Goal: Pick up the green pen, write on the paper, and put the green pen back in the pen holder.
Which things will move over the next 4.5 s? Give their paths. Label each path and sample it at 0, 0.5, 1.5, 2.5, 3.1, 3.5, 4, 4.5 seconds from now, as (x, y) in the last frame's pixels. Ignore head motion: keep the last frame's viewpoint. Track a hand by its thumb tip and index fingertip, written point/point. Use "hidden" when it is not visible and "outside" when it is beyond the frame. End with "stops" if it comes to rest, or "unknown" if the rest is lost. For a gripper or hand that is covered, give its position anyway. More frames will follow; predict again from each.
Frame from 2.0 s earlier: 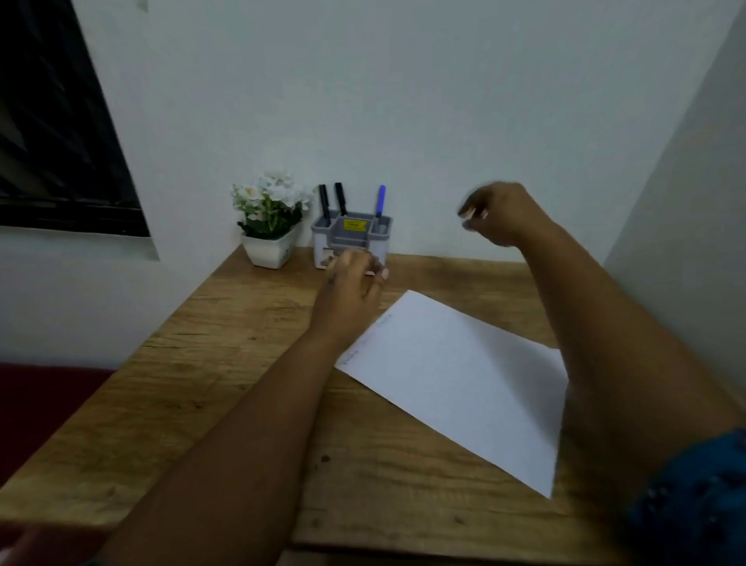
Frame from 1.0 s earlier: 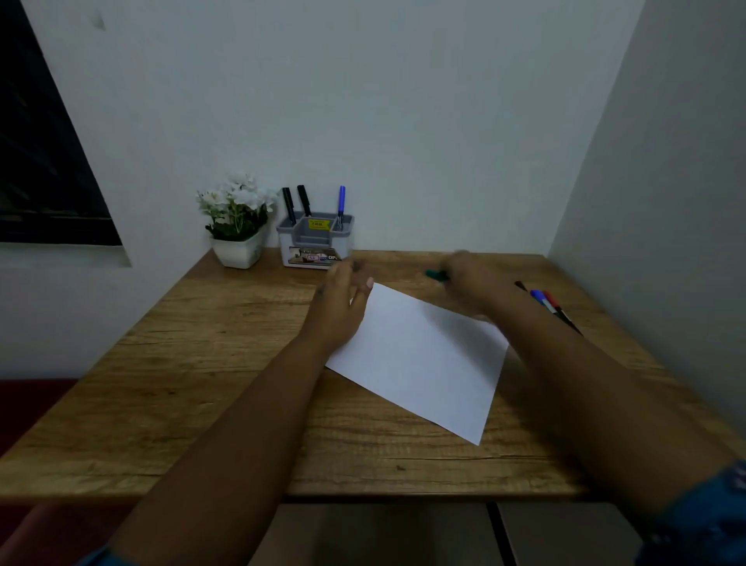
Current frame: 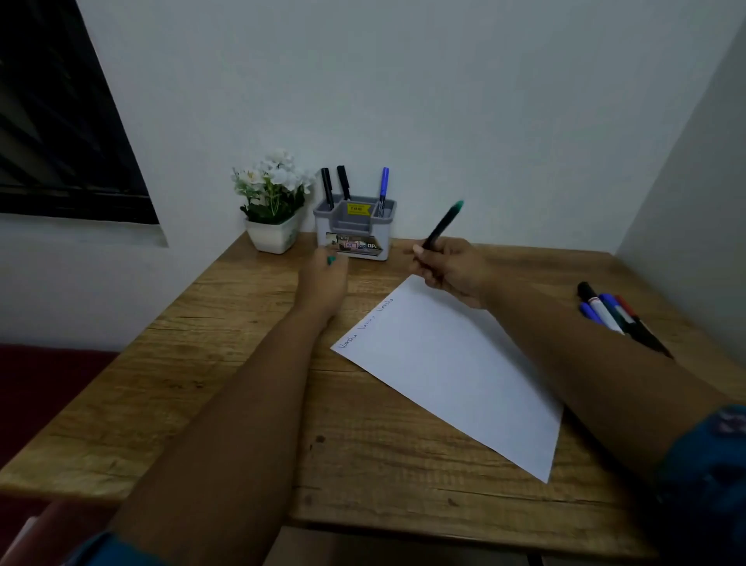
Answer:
black marker pen with green end: (442, 225) (435, 259) stops
green pen cap: (331, 259) (366, 292) stops
left hand: (342, 256)/(347, 262) (380, 300)/(389, 296) stops
right hand: (413, 252)/(408, 260) (400, 284)/(402, 286) (403, 283)/(407, 287) (403, 285)/(403, 285) (404, 285)/(405, 286) (407, 279)/(412, 276) (407, 284)/(406, 284) (408, 282)/(407, 283)

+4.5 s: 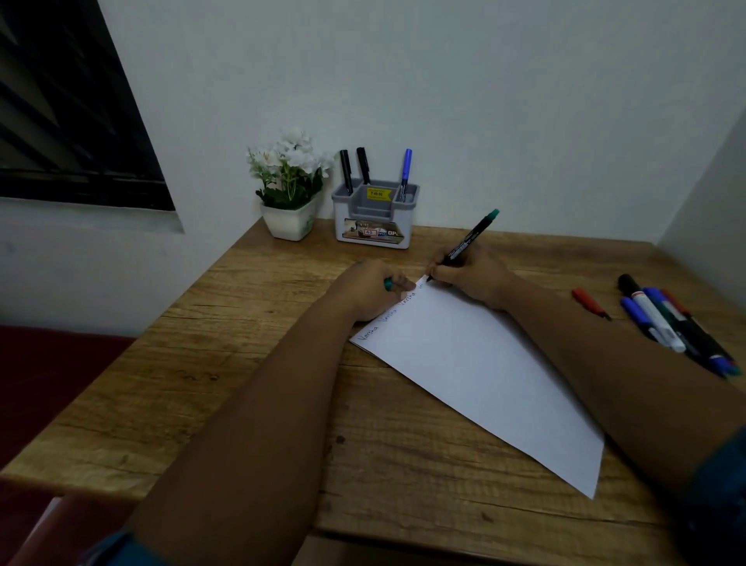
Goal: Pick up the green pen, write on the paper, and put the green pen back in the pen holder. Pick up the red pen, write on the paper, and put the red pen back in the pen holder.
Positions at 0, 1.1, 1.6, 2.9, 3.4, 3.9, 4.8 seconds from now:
black marker pen with green end: (464, 244) (488, 215) (480, 221) (390, 243) (382, 219) (361, 183) (356, 189)
green pen cap: (388, 284) hidden (386, 251) (351, 220) (374, 174) (357, 157) (351, 171)
left hand: (403, 291)/(412, 284) (380, 241)/(383, 251) (380, 240)/(391, 232) (344, 209)/(336, 199) (324, 206)/(320, 194) (342, 223)/(329, 213) (450, 262)/(443, 288)
right hand: (432, 272)/(431, 272) (456, 207)/(449, 224) (449, 223)/(461, 229) (414, 232)/(392, 240) (376, 232)/(380, 181) (368, 187)/(356, 135) (584, 298)/(603, 302)

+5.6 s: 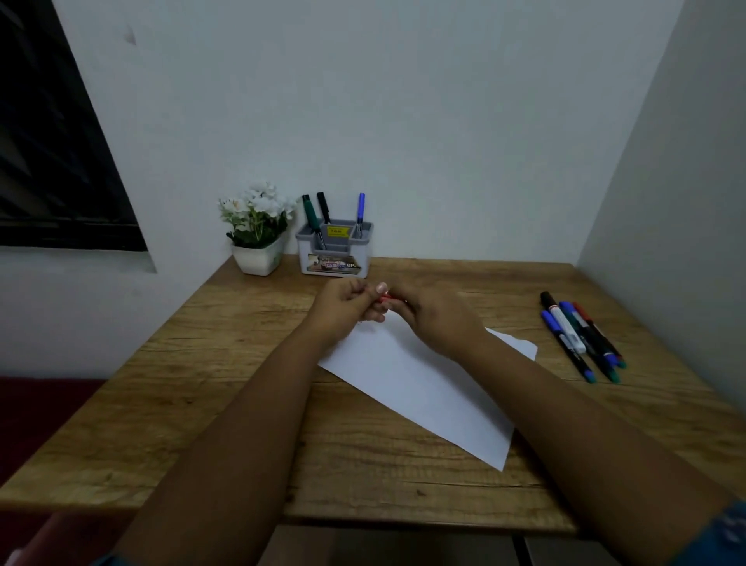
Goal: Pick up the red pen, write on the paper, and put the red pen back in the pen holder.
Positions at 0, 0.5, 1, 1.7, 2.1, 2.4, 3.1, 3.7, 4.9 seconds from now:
black marker pen with red band: (402, 303) (459, 313) (446, 293) (428, 292) (430, 289) (427, 291) (430, 289) (433, 288) (436, 287)
red pen cap: (385, 299) (346, 300) (353, 319) (361, 324) (361, 324) (360, 324) (361, 323) (361, 323) hidden
left hand: (383, 285)/(385, 298) (344, 283)/(347, 286) (371, 327)/(381, 321) (364, 328)/(387, 328) (365, 327)/(378, 333) (365, 326)/(372, 329) (367, 328)/(383, 329) (365, 328)/(391, 324) (374, 336)/(393, 313)
right hand: (388, 298)/(380, 289) (419, 307)/(433, 295) (410, 291)/(410, 314) (404, 311)/(399, 313) (403, 310)/(400, 313) (401, 315)/(400, 314) (405, 311)/(402, 312) (406, 309)/(405, 311) (407, 304)/(406, 307)

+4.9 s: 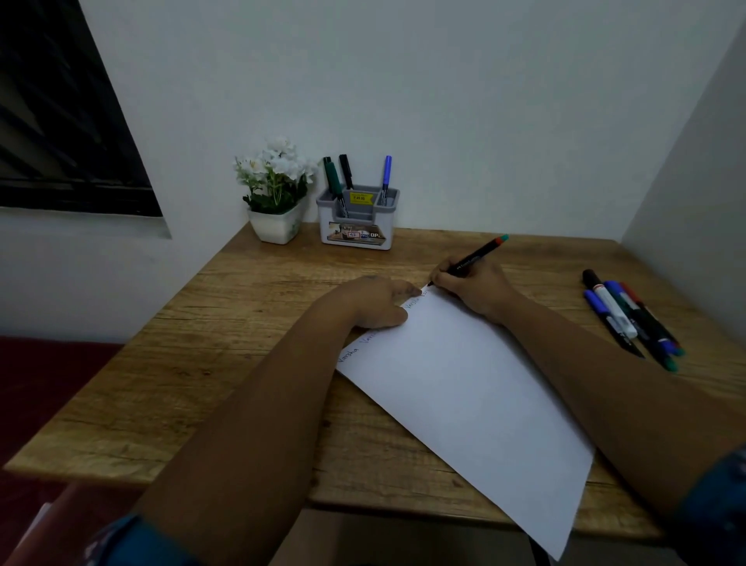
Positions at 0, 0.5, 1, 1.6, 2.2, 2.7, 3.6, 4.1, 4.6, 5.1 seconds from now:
black marker pen with red band: (469, 260) (474, 257) (470, 258) (465, 249) (440, 267) (432, 278) (379, 250) (402, 160) (384, 191) (384, 196)
red pen cap: hidden hidden hidden (377, 257) (376, 254) (379, 252) (351, 221) (411, 130) (382, 173) (384, 179)
left hand: (400, 311)/(421, 287) (399, 311)/(420, 286) (402, 310)/(422, 286) (379, 249)/(388, 235) (370, 245)/(376, 241) (400, 250)/(392, 243) (374, 230)/(345, 193) (332, 217)/(312, 197) (358, 230)/(341, 210) (415, 250)/(404, 266)
right hand: (437, 278)/(435, 281) (442, 274)/(442, 282) (441, 277)/(443, 284) (467, 232)/(434, 242) (425, 263)/(427, 263) (412, 273)/(409, 260) (385, 264)/(379, 234) (394, 181)/(423, 104) (387, 186)/(388, 157) (565, 264)/(558, 256)

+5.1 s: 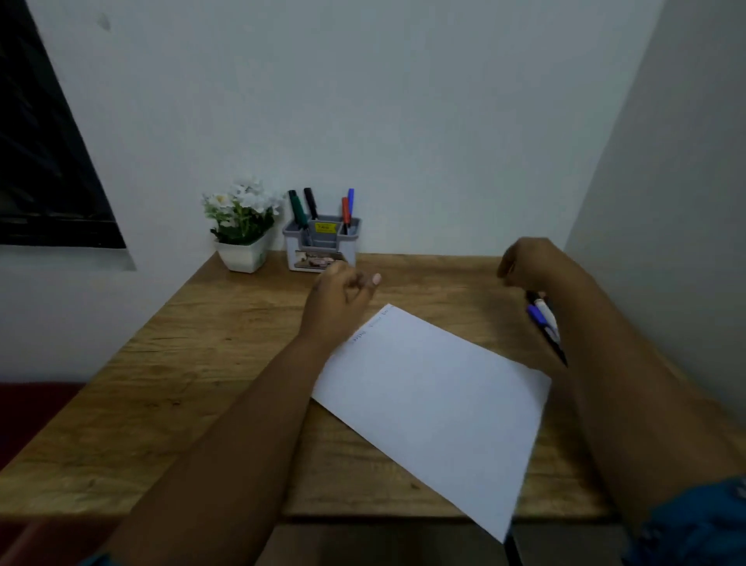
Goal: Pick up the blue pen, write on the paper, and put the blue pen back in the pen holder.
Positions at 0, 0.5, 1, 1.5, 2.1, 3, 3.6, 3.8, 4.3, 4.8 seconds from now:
black marker pen with blue band: (550, 335) (541, 330) (418, 299) (419, 295) (409, 309) (370, 329) (368, 328) (367, 327) (374, 322) (369, 326)
blue pen cap: (536, 315) (520, 315) (396, 293) (310, 269) (313, 325) (308, 330) stops
white sheet of paper: (434, 405) (434, 405) (434, 405) (434, 405) (428, 385) (442, 379) stops
left hand: (375, 276)/(367, 291) (384, 289)/(381, 289) (375, 279)/(376, 292) (292, 257)/(304, 268) (339, 345)/(334, 331) (324, 355)/(337, 342) stops
right hand: (509, 283)/(503, 276) (513, 313)/(527, 314) (392, 295)/(403, 308) (397, 292)/(420, 308) (392, 343)/(407, 301) (341, 352)/(338, 353) (344, 355)/(341, 357) (342, 351)/(340, 352) (353, 344)/(347, 344) (348, 350)/(344, 350)

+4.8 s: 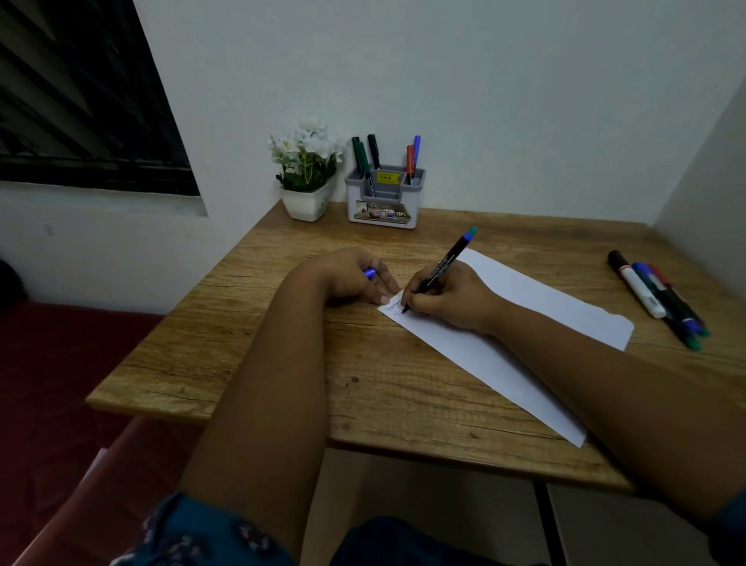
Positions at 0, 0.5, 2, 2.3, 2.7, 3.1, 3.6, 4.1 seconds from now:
black marker pen with blue band: (441, 270) (442, 268) (446, 262) (443, 259) (447, 263) (449, 261) (459, 252) (484, 238)
blue pen cap: (371, 273) (371, 273) (374, 272) (373, 273) (372, 274) (372, 273) (372, 273) (379, 241)
left hand: (383, 304)/(396, 292) (383, 305)/(396, 293) (397, 299)/(393, 293) (390, 302)/(393, 295) (390, 302)/(393, 296) (390, 302)/(394, 295) (391, 302)/(394, 294) (388, 247)/(397, 222)
right hand: (408, 300)/(404, 300) (410, 298)/(407, 299) (408, 286)/(409, 290) (414, 289)/(412, 294) (415, 293)/(411, 296) (418, 288)/(415, 291) (425, 277)/(423, 285) (465, 223)/(453, 236)

